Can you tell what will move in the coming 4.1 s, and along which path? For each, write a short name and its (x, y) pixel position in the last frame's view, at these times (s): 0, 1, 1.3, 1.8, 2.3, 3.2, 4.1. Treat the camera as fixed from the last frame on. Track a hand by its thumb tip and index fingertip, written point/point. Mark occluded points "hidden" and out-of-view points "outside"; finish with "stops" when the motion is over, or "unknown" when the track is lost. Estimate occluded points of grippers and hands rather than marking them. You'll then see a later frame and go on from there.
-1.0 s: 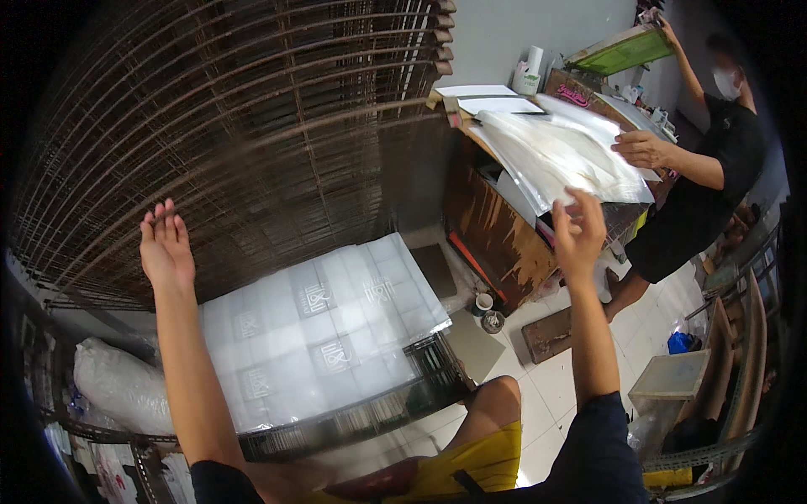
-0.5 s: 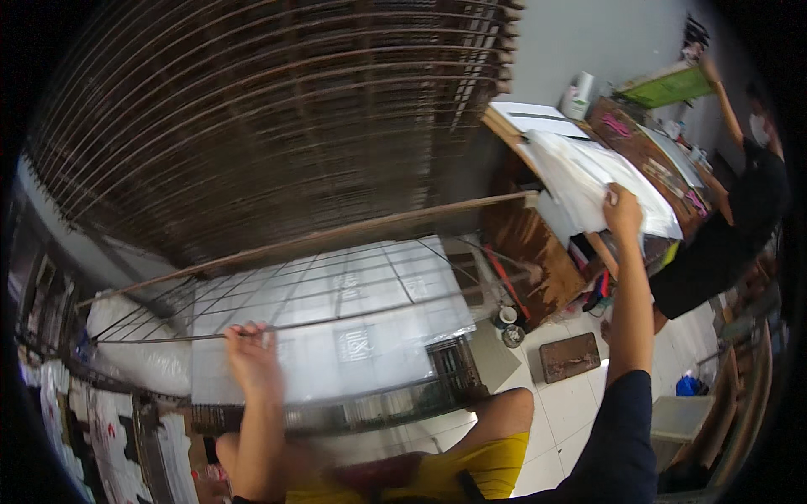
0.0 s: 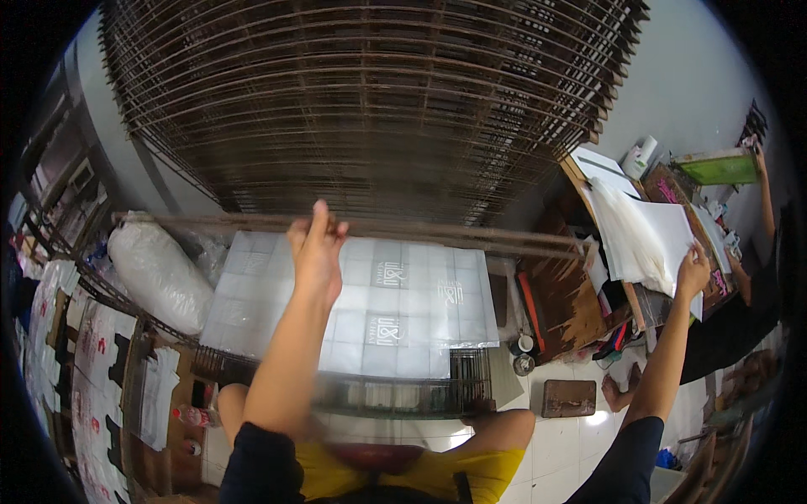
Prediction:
wire drying rack shelf: (353, 252) (342, 307) (353, 300) (337, 324) (329, 317) (334, 314) (336, 306)
translucent plastic bag with white logo: (647, 237) (690, 270) (493, 262) (161, 271) (210, 260) (256, 265) (260, 264)
left hand: (323, 203)/(315, 212) (336, 370)/(342, 375) (358, 389)/(366, 398) (387, 425)/(395, 399) (357, 414)/(363, 394) (385, 393)/(394, 378) (393, 383)/(401, 367)
right hand: (696, 248)/(700, 243) (741, 185)/(734, 148) (587, 194)/(526, 117) (185, 247)/(164, 238) (265, 275)/(264, 250) (298, 277)/(301, 266) (309, 277)/(312, 266)

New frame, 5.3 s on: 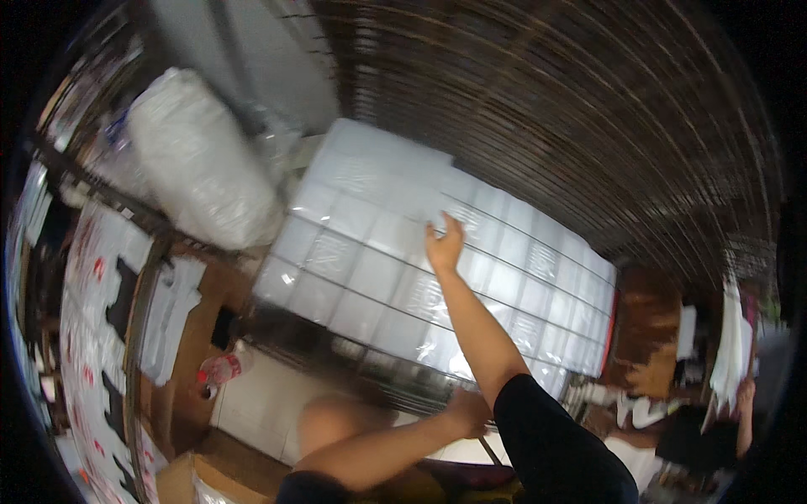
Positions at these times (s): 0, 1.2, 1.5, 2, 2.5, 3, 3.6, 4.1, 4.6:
translucent plastic bag with white logo: hidden (737, 354) (746, 402) (659, 439) (620, 380) (508, 275) (454, 220) stops
left hand: (488, 428)/(487, 411) (486, 446)/(483, 412) (492, 436)/(485, 407) (500, 402)/(496, 403) (464, 407)/(475, 378) (386, 231)/(386, 222) (367, 235)/(366, 232) (367, 233)/(363, 229) (362, 238)/(359, 233)
right hand: (430, 225)/(443, 212) (751, 384)/(755, 376) unknown

